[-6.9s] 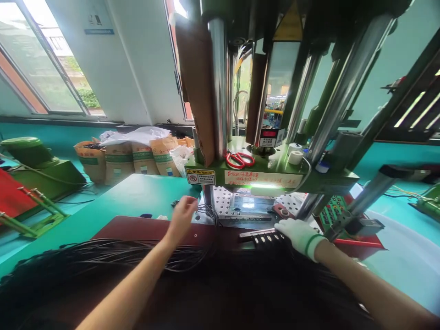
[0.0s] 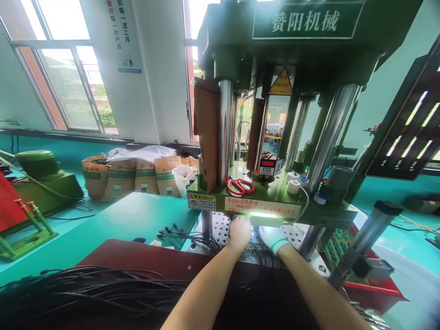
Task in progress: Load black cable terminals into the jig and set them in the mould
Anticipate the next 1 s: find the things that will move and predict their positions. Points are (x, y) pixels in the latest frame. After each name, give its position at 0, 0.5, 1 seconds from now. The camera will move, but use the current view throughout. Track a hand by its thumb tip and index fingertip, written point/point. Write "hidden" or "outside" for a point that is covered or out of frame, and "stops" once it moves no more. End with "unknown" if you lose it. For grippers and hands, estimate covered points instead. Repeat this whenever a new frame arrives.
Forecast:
left hand: (246, 222)/(248, 221) (260, 234)/(256, 225) (255, 228)/(253, 220)

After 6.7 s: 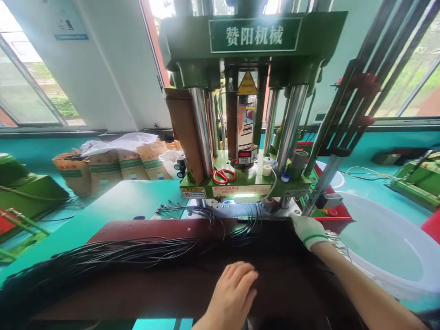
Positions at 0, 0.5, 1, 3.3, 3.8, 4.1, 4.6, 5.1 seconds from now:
bunch of black cables with metal terminals: hidden hidden hidden (305, 274) (288, 285) (267, 301) (294, 269) (299, 272)
left hand: (251, 286)/(257, 275) (281, 247)/(281, 242) (286, 243)/(282, 240) (312, 297)/(307, 310) (292, 298)/(285, 284) (278, 302)/(280, 313) (300, 271)/(307, 280) (314, 286)/(317, 300)
right hand: (296, 220)/(290, 217) (311, 267)/(297, 253) (301, 275)/(291, 264) (315, 267)/(289, 252) (304, 263)/(293, 278) (317, 241)/(309, 252) (305, 278)/(302, 290) (306, 252)/(294, 250)

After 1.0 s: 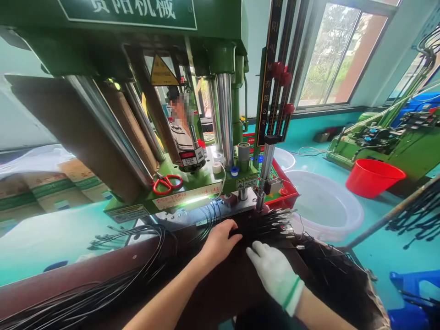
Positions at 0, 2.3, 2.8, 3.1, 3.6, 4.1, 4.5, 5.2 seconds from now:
bunch of black cables with metal terminals: hidden (250, 266) (233, 284) (210, 314) (238, 265) (246, 264) (247, 274) (225, 256)
left hand: (240, 235)/(237, 233) (255, 286)/(257, 297) (235, 298)/(235, 282) (211, 317)/(218, 325) (242, 267)/(254, 269) (258, 273)/(263, 284) (251, 258)/(255, 275) (231, 249)/(233, 262)
right hand: (257, 260)/(248, 253) (254, 257)/(234, 249) (245, 256)/(239, 274) (260, 228)/(258, 239) (245, 273)/(246, 284) (251, 242)/(242, 243) (232, 255)/(220, 244) (257, 236)/(257, 238)

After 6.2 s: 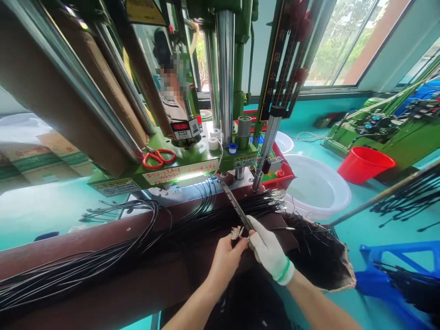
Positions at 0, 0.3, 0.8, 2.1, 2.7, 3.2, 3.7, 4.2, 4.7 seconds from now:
metal jig bar: (241, 214) (248, 213) (241, 214) (235, 222) (237, 222) (236, 222) (240, 220) (237, 224) (237, 225)
bunch of black cables with metal terminals: (235, 232) (233, 231) (235, 233) (226, 233) (223, 229) (220, 229) (210, 223) (220, 228) (216, 227)

